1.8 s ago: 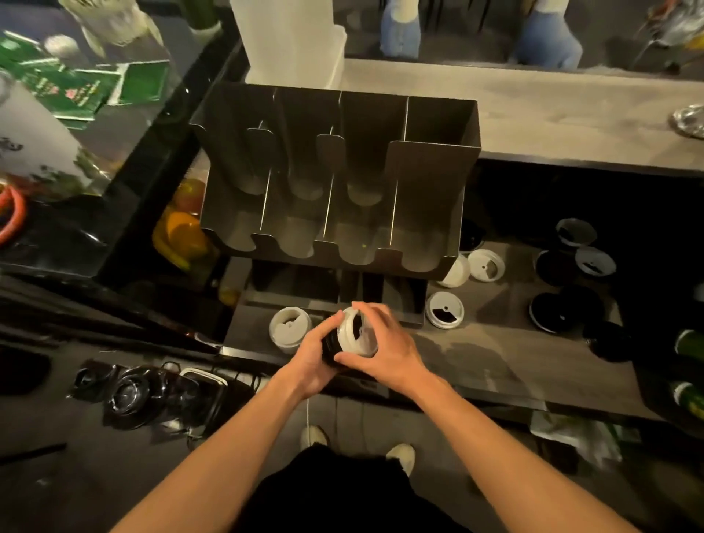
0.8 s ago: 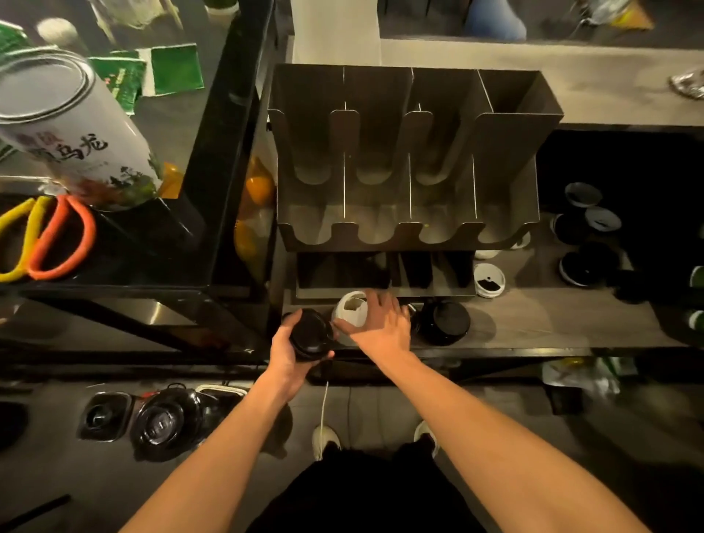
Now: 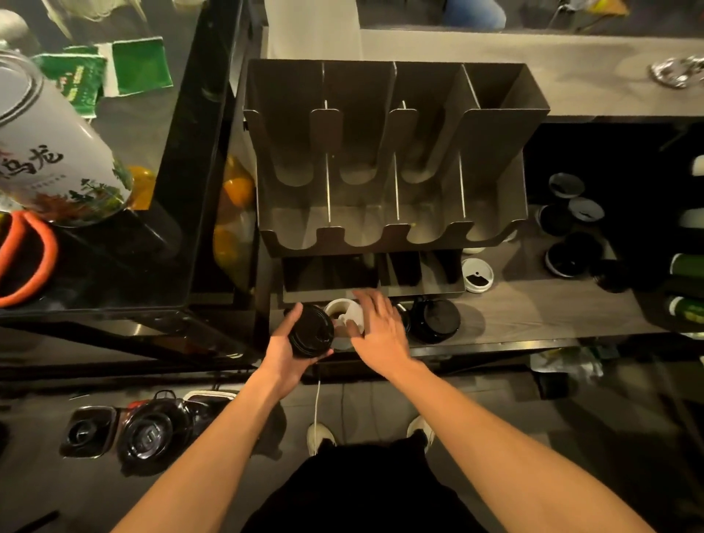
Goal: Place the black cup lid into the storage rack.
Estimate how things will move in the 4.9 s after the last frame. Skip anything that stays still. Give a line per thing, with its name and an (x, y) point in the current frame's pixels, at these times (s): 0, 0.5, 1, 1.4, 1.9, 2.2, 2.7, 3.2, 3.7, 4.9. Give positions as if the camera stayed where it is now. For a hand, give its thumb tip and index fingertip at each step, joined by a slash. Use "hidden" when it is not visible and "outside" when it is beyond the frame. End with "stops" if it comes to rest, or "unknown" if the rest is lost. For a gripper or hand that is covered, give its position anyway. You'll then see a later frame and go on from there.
glossy black cup lid: (310, 330) (384, 314) (398, 322) (398, 320) (393, 315) stops
matte black cup lid: hidden (356, 324) (364, 327) (371, 329) (353, 328) (349, 327) (349, 325) (353, 318) (363, 318) (428, 318)
left hand: (301, 308)/(322, 315) (364, 292)/(375, 299) (388, 295)/(398, 301) (380, 297)/(390, 307) (351, 300)/(364, 310) (346, 302)/(359, 311) (344, 300)/(358, 309) (342, 291)/(362, 302) (362, 298)/(367, 303) (422, 314)/(423, 307)
right hand: (345, 322)/(355, 288) (374, 333)/(390, 288) (400, 343)/(396, 284) (389, 336)/(403, 294) (381, 323)/(410, 302) (377, 324)/(407, 307) (373, 315)/(408, 311) (379, 328)/(399, 302) (394, 303)/(398, 288) (438, 331)/(435, 299)

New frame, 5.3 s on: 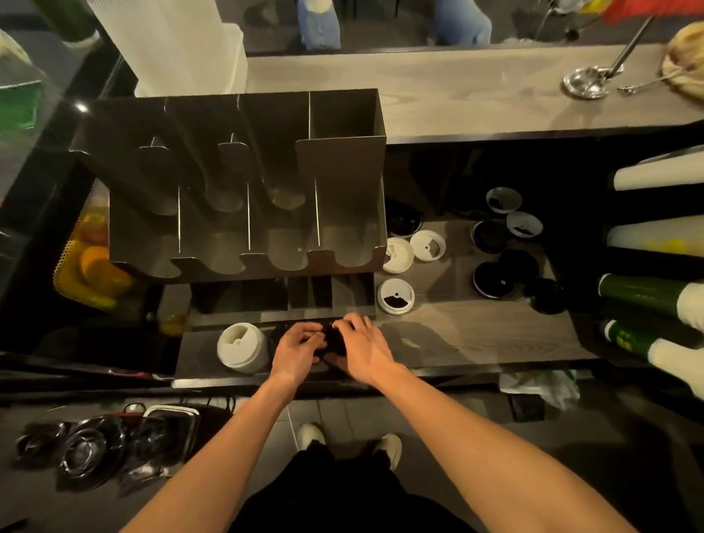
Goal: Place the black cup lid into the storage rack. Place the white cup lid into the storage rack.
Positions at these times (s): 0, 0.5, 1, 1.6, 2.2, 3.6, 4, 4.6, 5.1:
white cup lid: (396, 296) (396, 296) (396, 296) (396, 296) (396, 296) (394, 293) (408, 286) (345, 315) (298, 349)
glossy black cup lid: (493, 279) (493, 279) (493, 279) (480, 284) (458, 269) (388, 310) (371, 305) (324, 327) (287, 367)
left hand: (318, 334)/(322, 328) (382, 308)/(379, 294) (451, 297)/(439, 277) (458, 287)/(447, 275) (462, 265)/(455, 271) (381, 308)/(381, 294) (366, 297)/(369, 291) (314, 308)/(328, 304) (271, 342)/(284, 337)
right hand: (333, 355)/(337, 324) (400, 298)/(403, 294) (470, 288)/(495, 267) (477, 296)/(480, 270) (466, 255)/(465, 258) (402, 309)/(398, 278) (393, 287)/(421, 273) (327, 312)/(340, 298) (280, 343)/(296, 329)

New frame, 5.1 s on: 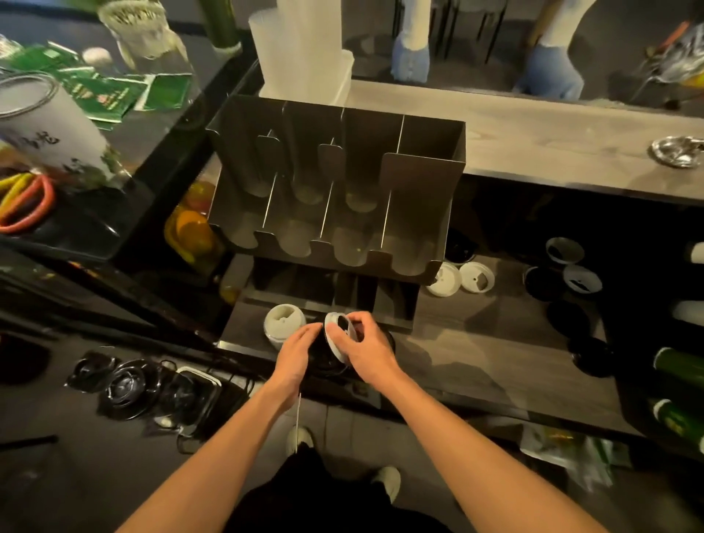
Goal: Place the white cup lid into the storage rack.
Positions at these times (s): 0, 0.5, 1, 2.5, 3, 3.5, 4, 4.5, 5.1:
white cup lid: (340, 335) (299, 323) (265, 317) (278, 316) (278, 318) (275, 310) hidden hidden hidden
glossy black cup lid: (324, 351) (285, 340) (253, 329) (239, 325) (239, 325) (248, 314) (288, 318) (303, 322) (313, 318)
left hand: (317, 324)/(328, 323) (281, 310)/(294, 312) (253, 303)/(264, 303) (234, 311)/(243, 312) (233, 310)/(241, 312) (246, 298)/(253, 299) (272, 289)/(289, 304) (294, 298)/(301, 303) (293, 296)/(301, 301)
right hand: (327, 324)/(341, 318) (286, 309)/(304, 305) (243, 322)/(265, 310) (267, 320)/(295, 298) (264, 324)/(296, 299) (273, 303)/(282, 290) (273, 317)/(311, 296) (291, 323)/(321, 294) (310, 321)/(330, 297)

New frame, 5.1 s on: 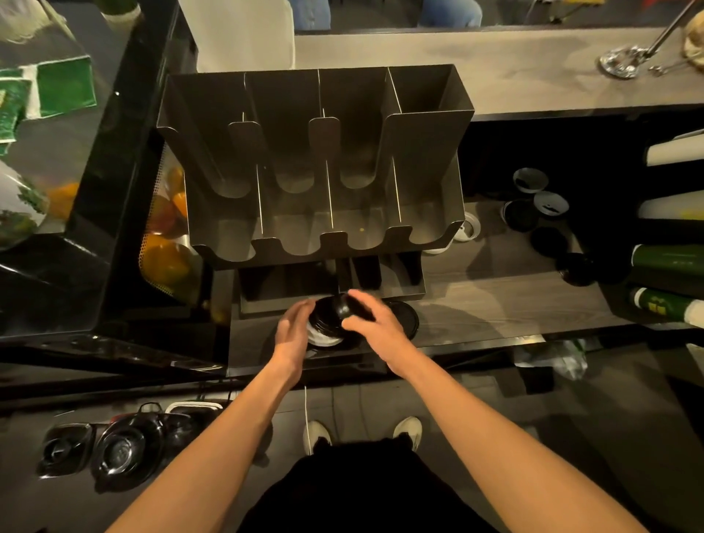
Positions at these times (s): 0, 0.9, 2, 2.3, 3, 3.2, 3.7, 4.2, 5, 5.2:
black cup lid: hidden hidden (304, 331) (303, 332) (326, 318) (329, 320) (341, 319) (339, 320) (345, 317) (347, 316)
white cup lid: (322, 334) hidden hidden hidden (312, 344) (312, 343) (305, 343) (302, 340) (300, 325) (292, 320)
left hand: (313, 299)/(317, 300) (315, 310)/(319, 310) (291, 311)/(296, 311) (295, 304)/(299, 307) (305, 313)/(310, 310) (313, 318)/(314, 311) (301, 323)/(307, 317) (296, 319)/(302, 313) (281, 311)/(288, 306) (267, 310)/(281, 303)
right hand: (341, 320)/(350, 288) (317, 327)/(343, 303) (332, 345)/(339, 299) (313, 315)/(322, 316) (317, 306)/(337, 298) (313, 313)/(336, 300) (338, 336)/(343, 293) (335, 333)/(339, 295) (284, 341)/(306, 303) (282, 335)/(306, 294)

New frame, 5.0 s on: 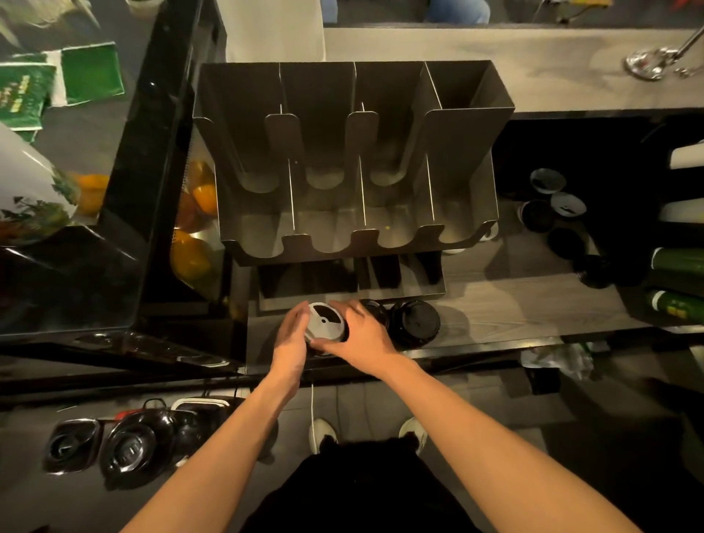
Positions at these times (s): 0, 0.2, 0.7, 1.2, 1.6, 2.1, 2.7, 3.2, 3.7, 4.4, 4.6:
matte black cup lid: hidden (309, 343) (284, 333) (287, 336) (301, 336) (379, 311) (418, 315) (407, 314) stops
left hand: (305, 309)/(312, 304) (292, 307)/(305, 301) (257, 318)/(272, 309) (263, 313)/(279, 309) (287, 312)/(295, 306) (365, 301)/(366, 298) (406, 316)/(401, 300) (400, 321)/(397, 307) (394, 313)/(394, 300) (390, 317)/(393, 305) (388, 316)/(393, 303)
right hand: (310, 339)/(330, 301) (308, 333)/(330, 292) (325, 332)/(338, 285) (323, 347)/(310, 306) (315, 357)/(304, 308) (365, 326)/(383, 298) (409, 327)/(434, 286) (404, 330)/(423, 299) (406, 329)/(424, 300) (408, 336)/(415, 297) (399, 330)/(413, 297)

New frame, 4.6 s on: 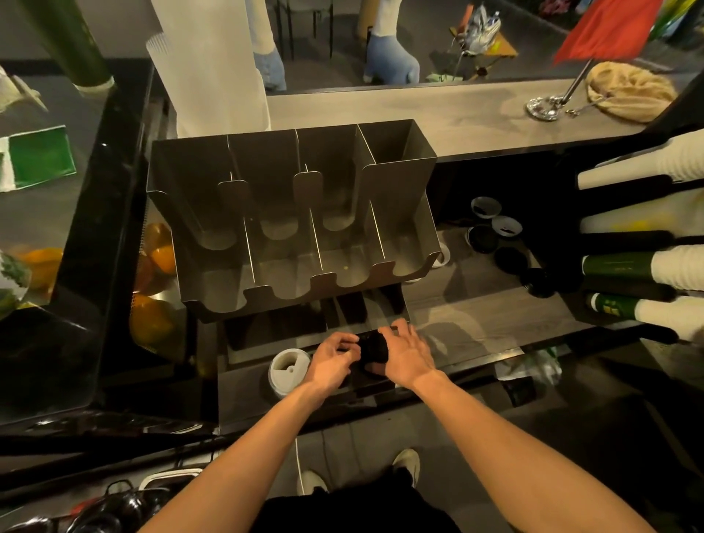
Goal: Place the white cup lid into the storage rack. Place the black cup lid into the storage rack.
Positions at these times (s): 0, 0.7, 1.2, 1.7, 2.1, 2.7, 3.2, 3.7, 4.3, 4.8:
matte black cup lid: (373, 347) (387, 346) stops
stack of black and white lids: hidden (408, 235) (408, 235) (408, 235) (422, 240) (433, 249) (439, 251) (443, 259) (458, 258) (454, 283)
white cup lid: (441, 255) (441, 255) (441, 255) (441, 255) (450, 256) (462, 260) stops
left hand: (357, 352)/(359, 339) (409, 314)/(409, 308) (468, 263)/(447, 252) (438, 235)/(414, 219) (438, 247)/(427, 226) (452, 252)/(433, 231) (456, 238)/(440, 233) (443, 237)/(439, 233) (466, 240)/(465, 245) (445, 261)/(455, 268)
right hand: (369, 364)/(379, 329) (423, 316)/(421, 300) (489, 262)/(490, 251) (446, 262)/(444, 234) (452, 269)/(450, 255) (459, 271)/(455, 248) (464, 268)/(465, 251) (449, 273)/(447, 247) (471, 276)/(457, 238) (471, 292)/(453, 254)

